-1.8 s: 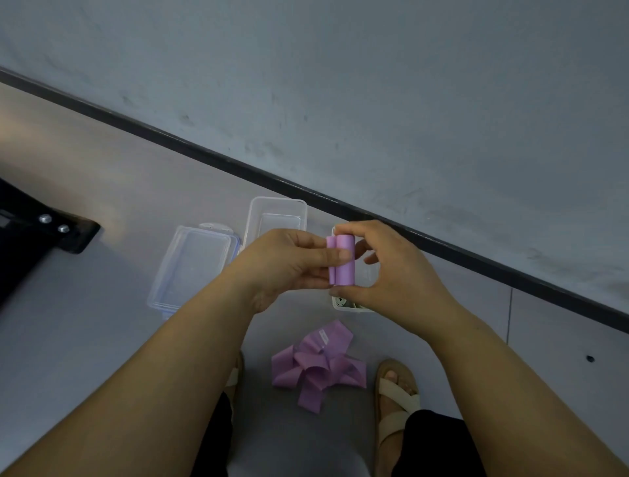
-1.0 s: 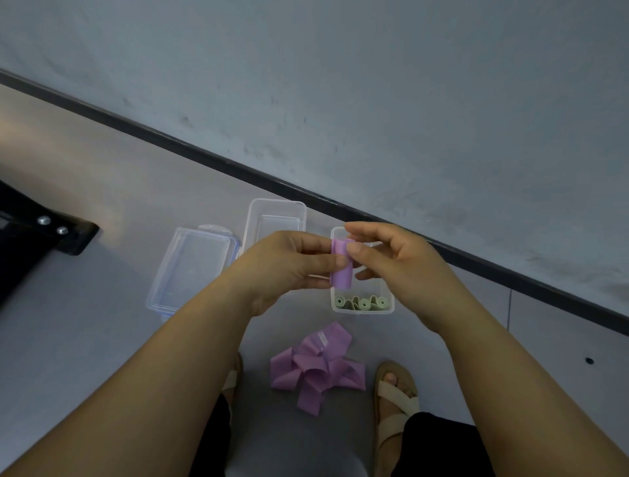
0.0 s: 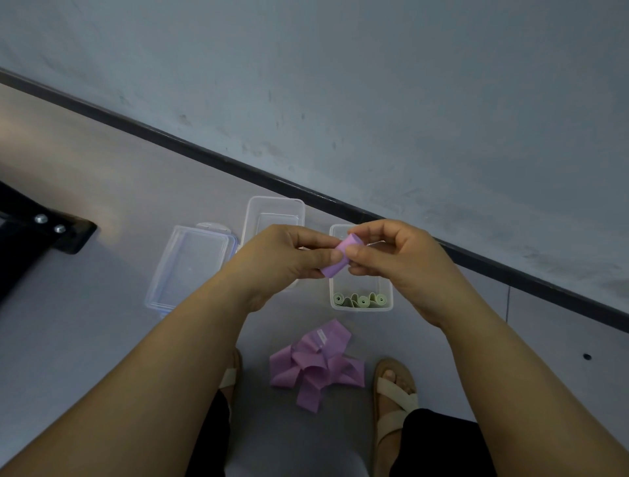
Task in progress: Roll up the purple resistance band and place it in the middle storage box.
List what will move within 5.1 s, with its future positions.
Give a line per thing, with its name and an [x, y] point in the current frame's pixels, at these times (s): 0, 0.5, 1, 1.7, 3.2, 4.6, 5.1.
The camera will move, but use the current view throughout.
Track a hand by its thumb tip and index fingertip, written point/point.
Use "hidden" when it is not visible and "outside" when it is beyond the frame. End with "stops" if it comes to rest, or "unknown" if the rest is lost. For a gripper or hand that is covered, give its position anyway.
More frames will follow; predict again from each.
purple resistance band: [341, 256] [342, 252] [313, 262] [271, 268] [251, 276] stops
purple resistance band: [311, 354] [311, 354] [311, 354] [311, 354] [311, 354] [311, 354] [298, 360]
left hand: [342, 253]/[348, 246] [342, 258]/[344, 248] [308, 264]/[318, 258] [230, 255]/[229, 268] [241, 266]/[234, 271] [231, 266]/[236, 274] [287, 357]/[284, 341]
right hand: [345, 246]/[345, 236] [347, 242]/[350, 234] [321, 267]/[319, 239] [273, 270]/[275, 261] [250, 272]/[251, 272] [250, 267]/[251, 267] [297, 341]/[302, 331]

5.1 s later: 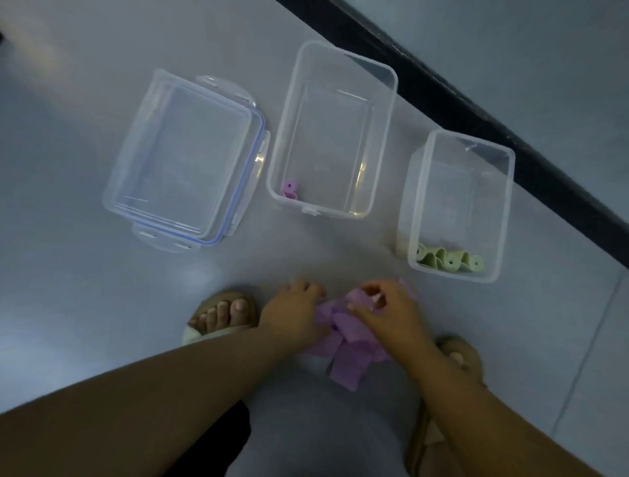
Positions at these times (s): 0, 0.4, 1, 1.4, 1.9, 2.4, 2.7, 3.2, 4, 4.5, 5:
purple resistance band: [336, 320] [348, 314] [435, 369] hidden hidden hidden hidden hidden hidden hidden hidden
purple resistance band: [358, 349] [358, 354] [366, 331] stops
left hand: [329, 322]/[323, 295] [327, 298]/[319, 298] [523, 361]/[497, 358] unknown
right hand: [348, 305]/[357, 291] [370, 327]/[368, 331] [447, 401]/[445, 380] unknown

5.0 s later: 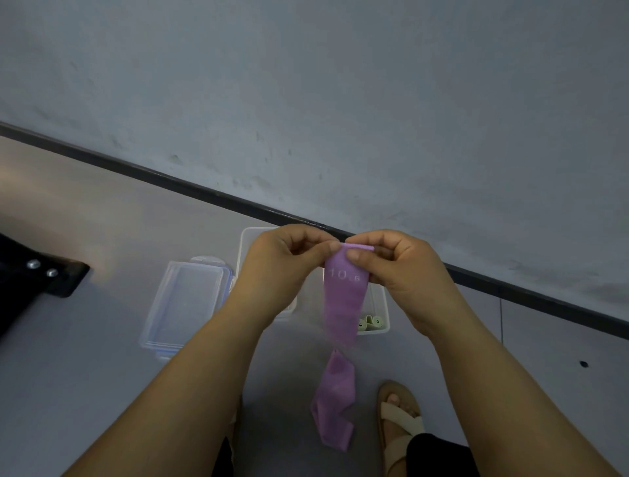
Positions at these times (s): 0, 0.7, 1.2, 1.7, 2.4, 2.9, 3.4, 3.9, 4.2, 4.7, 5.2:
purple resistance band: [345, 285] [347, 281] [343, 282] [335, 289] [344, 283] [342, 280] [334, 288] [343, 279] [340, 283] [335, 275] [346, 281]
left hand: [334, 241]/[341, 243] [335, 246]/[340, 245] [328, 247]/[348, 245] [341, 251]/[345, 244] [342, 250]/[346, 242] [342, 253]/[343, 240] [341, 252]/[344, 245] [342, 253]/[343, 245] [343, 250]/[345, 244] [339, 250]/[341, 241] [342, 245]/[344, 243]
right hand: [347, 250]/[345, 240] [353, 243]/[350, 243] [360, 249]/[347, 245] [359, 251]/[346, 240] [351, 245]/[350, 241] [349, 253]/[349, 243] [351, 247]/[345, 242] [348, 250]/[344, 244] [350, 251]/[350, 243] [352, 242]/[347, 239] [352, 247]/[351, 240]

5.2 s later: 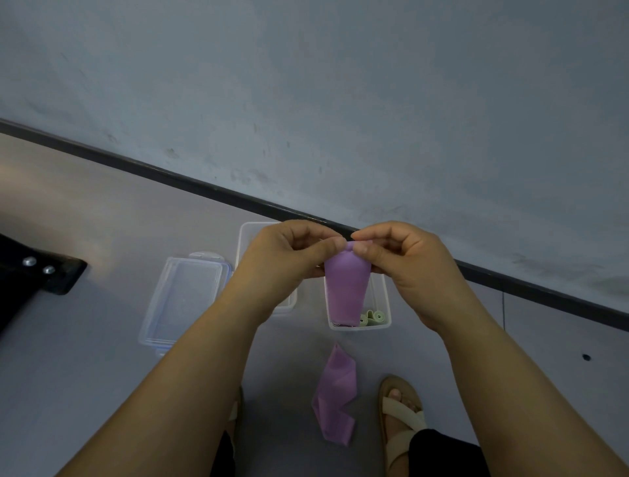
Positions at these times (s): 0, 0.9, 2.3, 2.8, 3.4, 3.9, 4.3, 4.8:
purple resistance band: [347, 278] [347, 278] [337, 274] [343, 273] [321, 308] [324, 300] [312, 301] [317, 301]
left hand: [342, 241]/[345, 238] [345, 243]/[349, 240] [341, 246]/[347, 237] [342, 244]/[343, 236] [338, 282]/[349, 284] [348, 277]/[348, 291] [347, 278]/[347, 289] [360, 278]/[347, 289]
right hand: [353, 243]/[352, 235] [351, 245]/[348, 239] [349, 244]/[345, 237] [352, 245]/[352, 232] [330, 335]/[309, 255] [331, 333]/[310, 258] [331, 319]/[315, 251] [331, 320]/[316, 250]

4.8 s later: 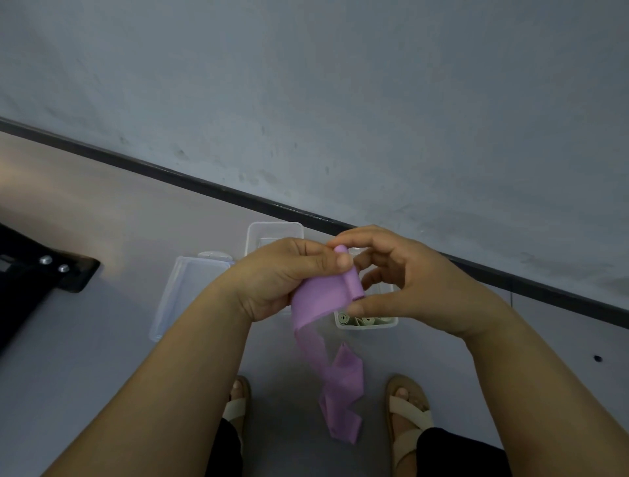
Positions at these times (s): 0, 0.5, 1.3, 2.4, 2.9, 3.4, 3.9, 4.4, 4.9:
purple resistance band: [326, 294] [324, 278] [358, 263] [346, 262] [356, 263] [345, 261] stops
left hand: [368, 271]/[355, 283] [348, 248]/[355, 262] [351, 234]/[355, 226] [347, 237]/[349, 223] [351, 242]/[351, 218] [344, 240]/[348, 225] [353, 239]/[352, 219] [346, 242]/[352, 224] [351, 243]/[349, 227]
right hand: [340, 313]/[325, 245] [349, 270]/[341, 223] [361, 230]/[365, 223] [356, 236]/[360, 222] [359, 235]/[361, 227] [355, 240]/[357, 226] [359, 234]/[360, 225] [353, 244]/[356, 228] [357, 238]/[360, 227]

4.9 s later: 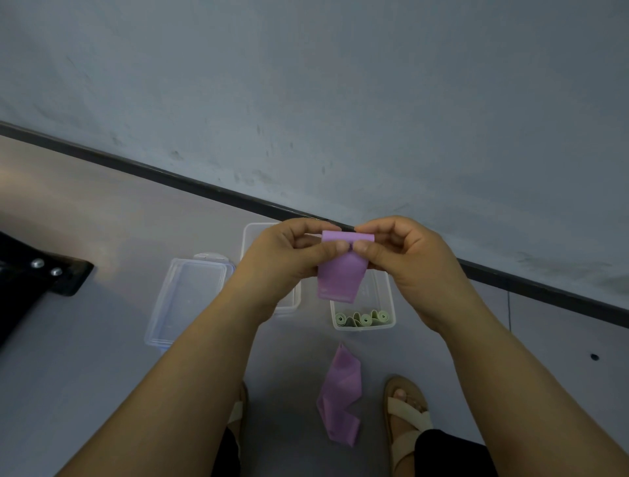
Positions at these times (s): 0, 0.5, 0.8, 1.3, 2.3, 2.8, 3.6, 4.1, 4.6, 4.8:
purple resistance band: [344, 263] [324, 283] [321, 314] [316, 300] [319, 303] [323, 258] [343, 260] stops
left hand: [348, 246]/[346, 229] [329, 259]/[338, 258] [344, 294]/[345, 294] [356, 279]/[346, 294] [348, 281]/[348, 289] [330, 237]/[337, 232] [333, 236]/[340, 224] [338, 233]/[341, 216] [339, 237]/[345, 224] [339, 243]/[344, 226]
right hand: [353, 240]/[356, 229] [337, 300]/[329, 243] [334, 343]/[311, 267] [333, 326]/[319, 253] [331, 322]/[323, 260] [348, 235]/[345, 230] [352, 234]/[351, 221] [353, 232]/[354, 223] [350, 234]/[348, 220] [357, 230]/[349, 231]

